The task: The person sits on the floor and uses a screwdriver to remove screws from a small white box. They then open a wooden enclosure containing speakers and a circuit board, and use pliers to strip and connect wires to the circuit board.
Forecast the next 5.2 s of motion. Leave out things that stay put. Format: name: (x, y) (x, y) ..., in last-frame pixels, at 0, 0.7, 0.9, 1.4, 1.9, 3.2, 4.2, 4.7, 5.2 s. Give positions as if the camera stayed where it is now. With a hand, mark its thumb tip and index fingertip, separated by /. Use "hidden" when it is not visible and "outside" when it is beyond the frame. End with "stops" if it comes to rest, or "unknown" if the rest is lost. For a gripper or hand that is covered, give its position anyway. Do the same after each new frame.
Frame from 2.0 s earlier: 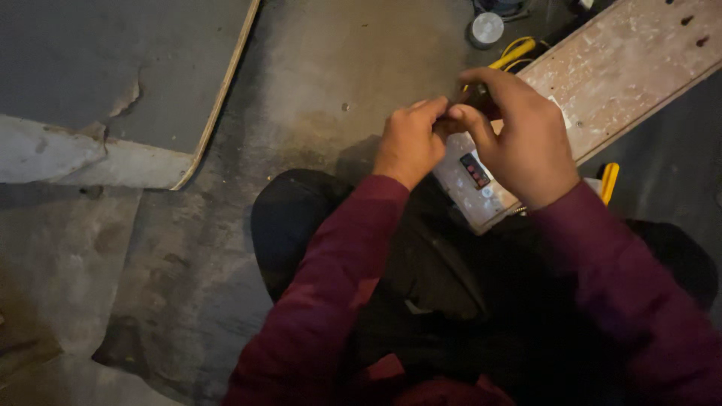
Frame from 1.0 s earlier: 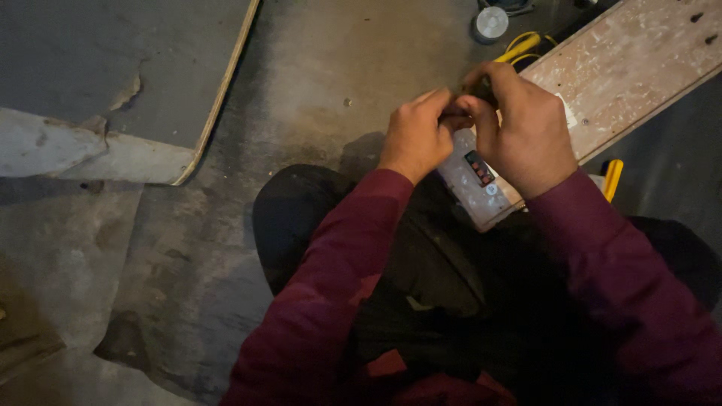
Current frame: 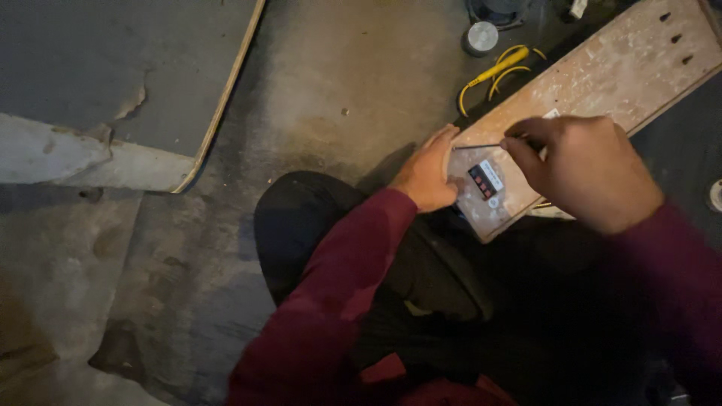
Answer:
dark green screwdriver: (510, 144) (507, 156) (504, 154) (497, 153) (501, 154) (502, 155) (500, 149) (487, 149) (487, 158)
left hand: (463, 181)/(456, 120) (470, 195)/(464, 128) (468, 194)/(466, 127) (471, 194)/(465, 127) (474, 193)/(469, 126) (474, 197)/(467, 127) (474, 192)/(469, 125) stops
right hand: (504, 144)/(513, 135) (507, 158)/(502, 178) (508, 153)/(512, 171) (496, 160)/(519, 164) (517, 170)/(532, 167) (505, 165)/(512, 170) (507, 148)/(515, 145) (507, 172)/(518, 159) (498, 176)/(511, 170)

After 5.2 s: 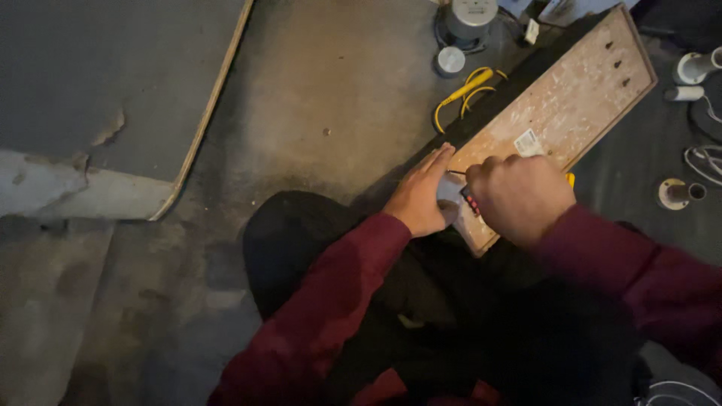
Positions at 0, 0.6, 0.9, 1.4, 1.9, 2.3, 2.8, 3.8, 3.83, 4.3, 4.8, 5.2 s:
dark green screwdriver: (467, 174) (459, 166) (455, 169) (481, 157) (463, 160) (466, 165) (463, 165) (456, 163) (457, 162) (457, 164) (455, 159) (461, 161)
left hand: (451, 205)/(450, 145) (449, 203)/(446, 143) (448, 193)/(447, 142) (438, 168)/(447, 159) (421, 182)/(437, 144) (423, 180)/(441, 141) (424, 178)/(437, 142) (425, 181)/(438, 142) stops
right hand: (478, 190)/(489, 184) (479, 183)/(481, 175) (477, 189)/(486, 184) (475, 146)/(506, 128) (462, 161)/(494, 163) (464, 176)/(480, 168) (458, 165)/(486, 155) (476, 172)/(485, 163) (475, 174)/(485, 167) (479, 177)/(486, 172) (474, 166)/(479, 156) (482, 176)/(489, 173)

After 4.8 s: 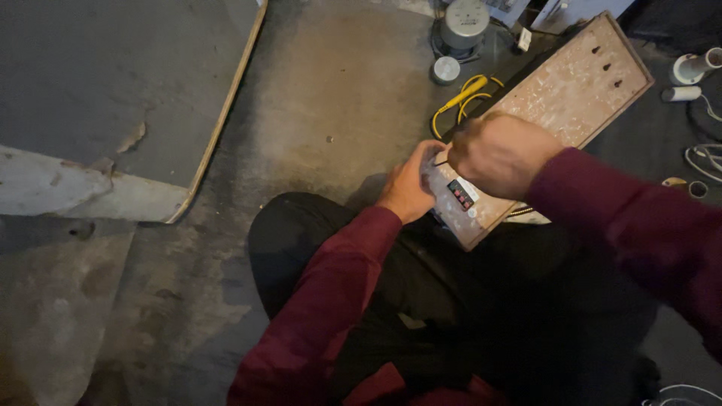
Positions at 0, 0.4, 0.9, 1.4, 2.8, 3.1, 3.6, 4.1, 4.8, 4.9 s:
dark green screwdriver: (450, 160) (457, 163) (450, 164) (453, 165) (464, 147) (451, 147) (463, 154) (466, 161) (448, 160) (449, 159)
left hand: (434, 182)/(440, 145) (430, 184)/(441, 148) (429, 182)/(441, 144) (435, 187)/(440, 148) (436, 169)/(440, 153) (422, 174)/(439, 149) (418, 178)/(436, 147) (423, 180)/(438, 150) stops
right hand: (467, 166)/(472, 158) (476, 176)/(483, 173) (468, 171)/(476, 167) (475, 178)/(481, 171) (469, 120)/(477, 121) (460, 125)/(463, 127) (469, 139)/(474, 140) (462, 160)/(466, 150) (458, 159)/(473, 154) (458, 160)/(474, 155)

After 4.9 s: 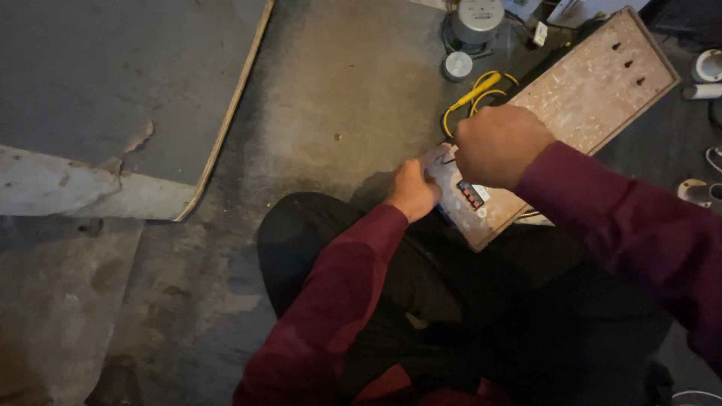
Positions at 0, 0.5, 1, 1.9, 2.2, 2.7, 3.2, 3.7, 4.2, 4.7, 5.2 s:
dark green screwdriver: (456, 159) (463, 157) (462, 159) (460, 159) (459, 159) (451, 156) (475, 148) (455, 162) (480, 159) (458, 157) (456, 154)
left hand: (430, 184)/(444, 149) (431, 183)/(445, 145) (432, 181)/(447, 142) (432, 182)/(442, 152) (431, 182)/(444, 147) (439, 181)/(445, 160) (439, 164)/(447, 157) (439, 179)/(444, 152) (435, 185)/(431, 150) (459, 206)/(434, 146) (460, 205)/(436, 144)
right hand: (465, 160)/(482, 155) (484, 161)/(497, 159) (482, 166)/(486, 163) (456, 157)/(460, 151) (481, 161)/(495, 160) (457, 167)/(455, 158) (502, 111)/(498, 89) (480, 128)/(468, 129) (481, 162)/(492, 156) (457, 158)/(492, 143) (469, 154)/(483, 151)

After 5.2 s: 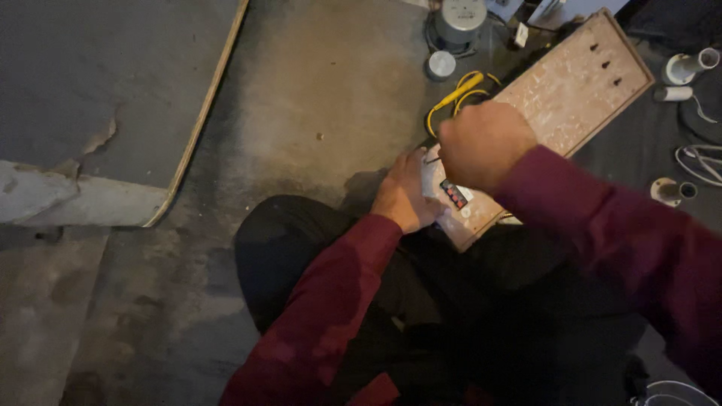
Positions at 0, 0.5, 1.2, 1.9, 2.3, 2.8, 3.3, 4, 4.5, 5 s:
left hand: (445, 208)/(421, 148) (438, 207)/(421, 148) (448, 211)/(424, 153) (443, 210)/(423, 152) (446, 211)/(419, 152) (441, 207)/(422, 151) (442, 208)/(423, 154) (438, 208)/(422, 155) (429, 165)/(435, 157) (424, 154)/(427, 150)
right hand: (454, 158)/(468, 155) (458, 176)/(464, 170) (477, 104)/(455, 126) (453, 115)/(451, 149) (479, 131)/(461, 158) (462, 134)/(450, 169) (467, 113)/(476, 153) (450, 112)/(471, 148) (438, 101)/(446, 145) (439, 142)/(445, 126)

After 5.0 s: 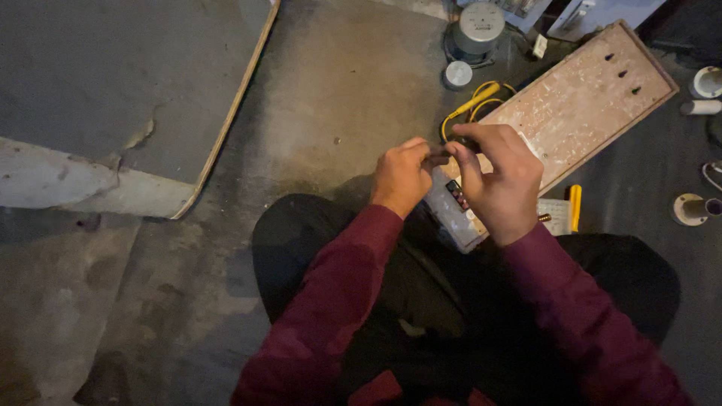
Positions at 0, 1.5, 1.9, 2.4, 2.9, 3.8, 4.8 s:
dark green screwdriver: (453, 148) (447, 131) (445, 128) (443, 134) (447, 138) (443, 137) (449, 132)
left hand: (437, 157)/(441, 153) (443, 145)/(442, 135) (446, 137)/(436, 131) (452, 143)/(440, 129) (444, 148)/(451, 131) (441, 149)/(442, 136) (448, 148)/(444, 132)
right hand: (451, 144)/(457, 129) (442, 135)/(459, 117) (441, 134)/(456, 115) (442, 132)/(451, 117) (451, 135)/(459, 120) (444, 139)/(447, 121) (446, 135)/(475, 111)

